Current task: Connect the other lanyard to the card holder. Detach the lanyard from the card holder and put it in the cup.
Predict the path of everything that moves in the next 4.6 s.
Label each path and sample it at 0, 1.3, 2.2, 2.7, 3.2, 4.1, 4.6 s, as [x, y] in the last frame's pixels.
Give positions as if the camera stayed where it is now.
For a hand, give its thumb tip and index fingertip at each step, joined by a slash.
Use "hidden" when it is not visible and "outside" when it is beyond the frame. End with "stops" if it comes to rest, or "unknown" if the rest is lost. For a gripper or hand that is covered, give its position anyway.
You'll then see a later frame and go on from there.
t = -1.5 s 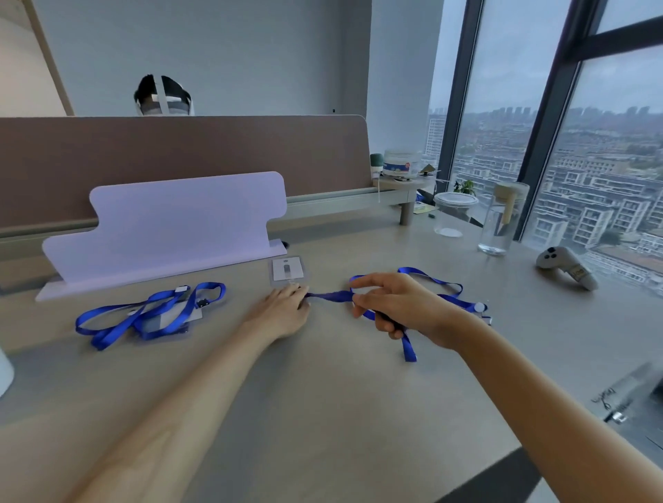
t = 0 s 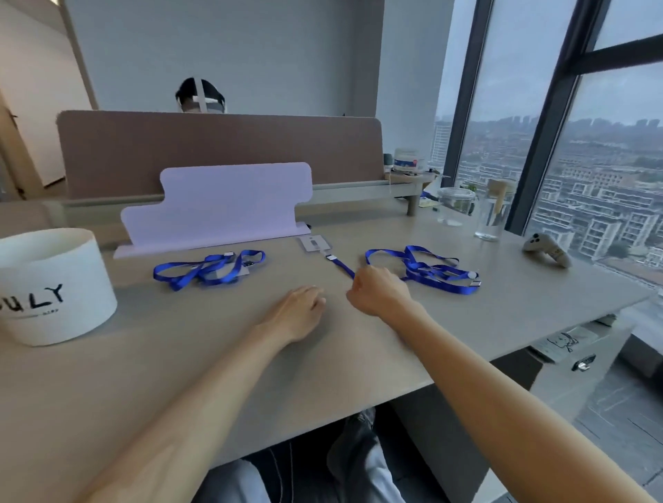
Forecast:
blue lanyard with clear clip: [346, 270] [260, 265] stops
blue lanyard with black clip: [233, 265] [246, 264] [254, 275] [256, 272] [241, 281] [243, 273] [250, 278]
clear card holder with white card: [232, 271] [222, 276] [169, 318] [159, 330] [146, 322] [146, 315] [141, 317]
left hand: [321, 295]/[321, 285] [199, 275]/[203, 254] [160, 318]/[173, 295] [171, 315]/[159, 301] [160, 298]/[155, 288] [153, 307]/[155, 306] [156, 304]/[144, 311]
right hand: [357, 292]/[360, 292] [251, 256]/[250, 263] [198, 296]/[192, 302] [206, 281]/[200, 289] [172, 316]/[150, 311] [173, 302]/[174, 304] [170, 305]/[167, 305]

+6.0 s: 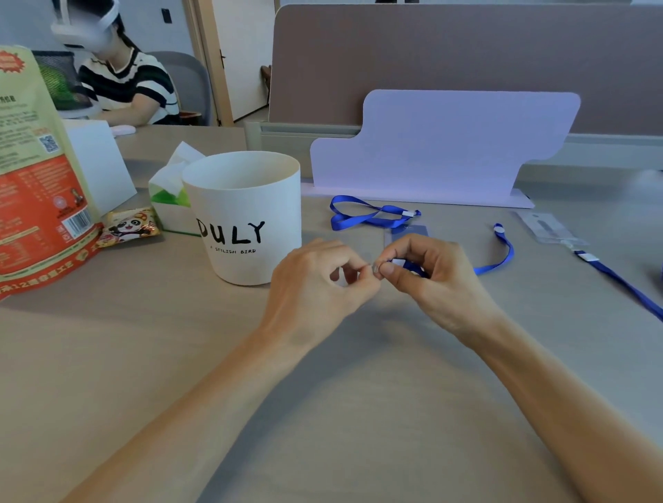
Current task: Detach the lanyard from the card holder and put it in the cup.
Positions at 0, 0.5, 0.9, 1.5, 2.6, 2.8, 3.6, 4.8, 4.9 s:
blue lanyard with black clip: [487, 268] [489, 265] [497, 262] [498, 258] [503, 256] [512, 249] [366, 286] [266, 101] [232, 85]
clear card holder with white card: [354, 274] [360, 263] [352, 252] [360, 243] [326, 310] [325, 325] [303, 324] stops
left hand: [372, 274]/[362, 286] [374, 268]/[376, 282] [351, 260]/[355, 277] [360, 242]/[372, 208] [366, 256]/[352, 239] [353, 281]/[344, 268] [349, 257]/[351, 228] [228, 86]/[209, 48] [193, 77]/[154, 40]
right hand: [380, 264]/[377, 269] [382, 265]/[378, 270] [397, 244]/[391, 251] [386, 252]/[386, 260] [398, 239]/[392, 245] [401, 233]/[396, 237] [450, 215]/[452, 211] [308, 89]/[285, 80] [278, 71]/[252, 50]

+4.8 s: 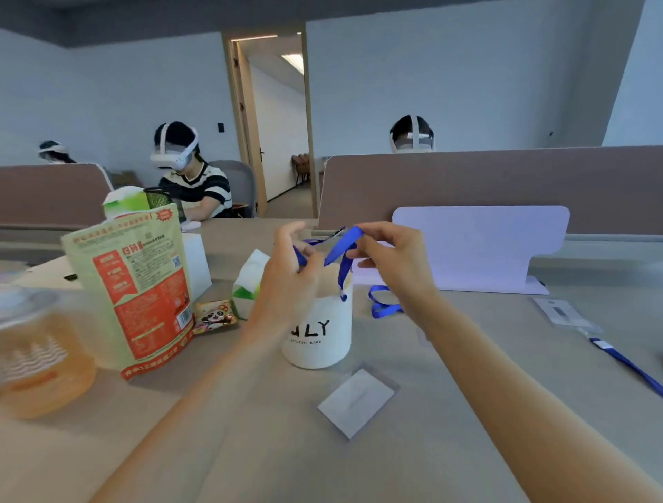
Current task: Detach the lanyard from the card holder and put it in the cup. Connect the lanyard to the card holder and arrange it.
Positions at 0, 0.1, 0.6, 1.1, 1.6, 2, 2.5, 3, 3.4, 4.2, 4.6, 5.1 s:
blue lanyard with black clip: [340, 249] [317, 238] hidden hidden hidden hidden hidden hidden hidden hidden hidden hidden
clear card holder with white card: [356, 402] [356, 402] [356, 402] [425, 398] [498, 394] [504, 395] stops
left hand: [319, 245]/[307, 221] [297, 237]/[272, 214] [315, 261]/[306, 232] [394, 375]/[390, 358] [537, 405]/[551, 371] outside outside outside outside outside outside outside
right hand: [366, 239]/[351, 235] [346, 229]/[331, 219] [371, 277]/[344, 262] [479, 331]/[456, 297] outside/[662, 351] outside outside outside outside outside outside outside

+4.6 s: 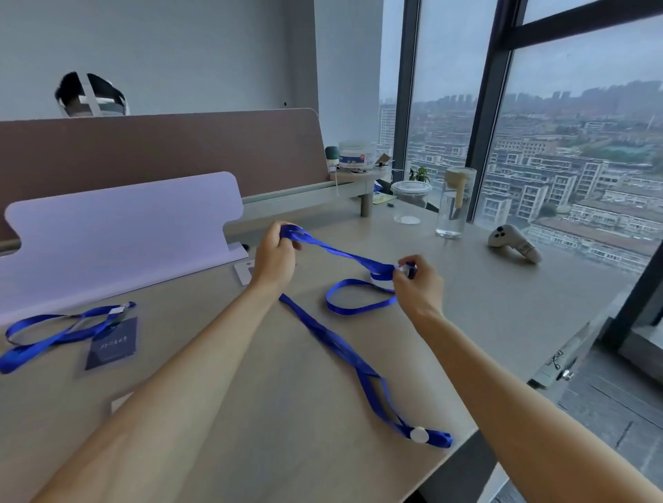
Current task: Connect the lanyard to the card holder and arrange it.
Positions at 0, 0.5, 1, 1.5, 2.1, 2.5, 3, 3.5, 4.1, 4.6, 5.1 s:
clear card holder with white card: [121, 402] [121, 402] [121, 402] [112, 417] [0, 459] outside outside outside outside outside outside
blue lanyard with clear clip: [340, 252] [317, 277] [143, 312] [43, 391] [27, 404] [18, 434] outside outside outside [9, 426] [6, 430]
left hand: [280, 243]/[300, 233] [277, 240]/[296, 242] [110, 292]/[125, 286] [86, 419]/[124, 384] [41, 447]/[8, 433] outside outside outside [13, 454]/[19, 453] [26, 438]/[30, 447] [19, 444]/[28, 450]
right hand: [403, 270]/[397, 264] [376, 255]/[373, 254] [221, 294]/[209, 301] [180, 325]/[176, 315] [125, 359]/[132, 359] [81, 387]/[71, 395] [44, 423]/[35, 434] [16, 417]/[24, 435] [11, 419]/[30, 443] [18, 415]/[20, 439] [3, 442]/[26, 448]

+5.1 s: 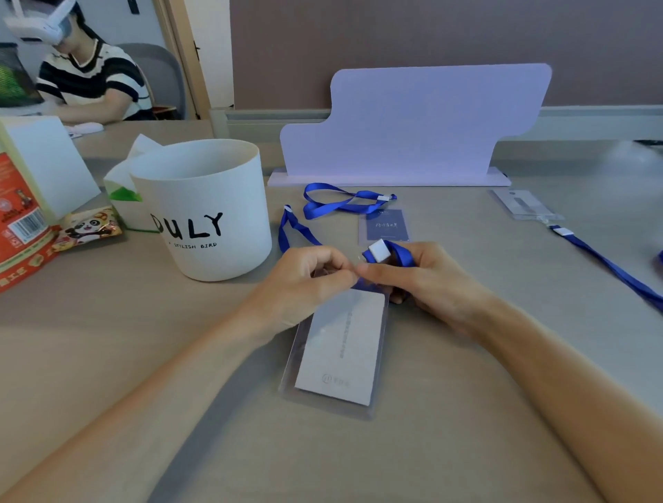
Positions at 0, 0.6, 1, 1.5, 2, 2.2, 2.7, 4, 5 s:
clear card holder with white card: [340, 345] [344, 351] [348, 355] [341, 359] [339, 357] [334, 357] [360, 278] [470, 208] [474, 206]
blue lanyard with clear clip: [392, 254] [396, 257] [400, 260] [397, 263] [395, 264] [394, 268] [427, 289] [443, 309] [613, 331]
left hand: [356, 275]/[358, 283] [356, 276]/[355, 286] [359, 278]/[360, 286] [356, 276]/[358, 289] [356, 285]/[356, 292] [360, 289]/[355, 296] [334, 293]/[326, 241] [487, 233]/[486, 216] [534, 261]/[544, 231]
right hand: [355, 266]/[365, 280] [356, 269]/[368, 284] [362, 275]/[370, 282] [356, 277]/[366, 289] [358, 282]/[376, 293] [360, 287]/[374, 292] [430, 269]/[427, 284] [526, 229]/[526, 228] outside/[651, 269]

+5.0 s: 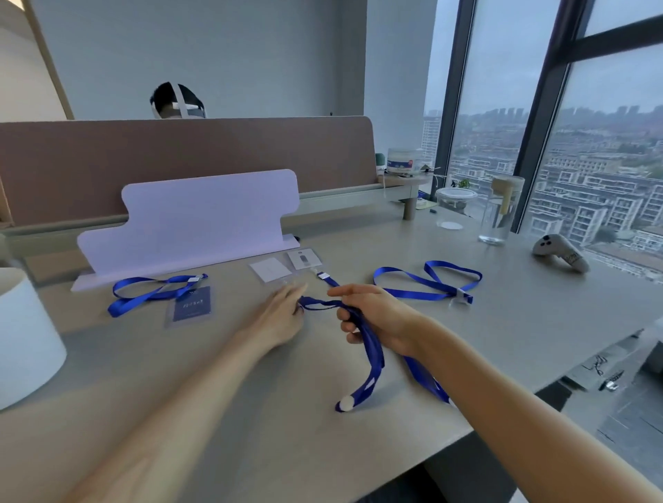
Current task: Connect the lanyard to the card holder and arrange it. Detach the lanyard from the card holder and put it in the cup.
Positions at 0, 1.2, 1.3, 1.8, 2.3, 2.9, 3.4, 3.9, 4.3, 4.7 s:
blue lanyard with black clip: [151, 292] [151, 292] [151, 292] [151, 292] [151, 292] [151, 292] [151, 292] [142, 298] [141, 316] [117, 350]
clear card holder with dark blue card: [192, 304] [192, 304] [192, 304] [192, 304] [192, 304] [192, 304] [192, 304] [184, 329] [196, 345] [220, 337]
left hand: [298, 304]/[303, 281] [337, 347]/[343, 319] [340, 348]/[346, 320] [346, 346]/[346, 318] [348, 338]/[327, 309] [342, 338]/[328, 306] [189, 344]/[203, 328] [147, 327]/[168, 324] [164, 328]/[169, 323] [123, 348]/[134, 354]
right hand: [346, 301]/[329, 298] [415, 373]/[412, 375] [401, 399]/[419, 393] [421, 405]/[417, 414] [444, 417]/[435, 425] [446, 389]/[457, 393] [218, 333]/[228, 326] [182, 320]/[197, 334] [185, 330]/[195, 331] [218, 329]/[198, 331]

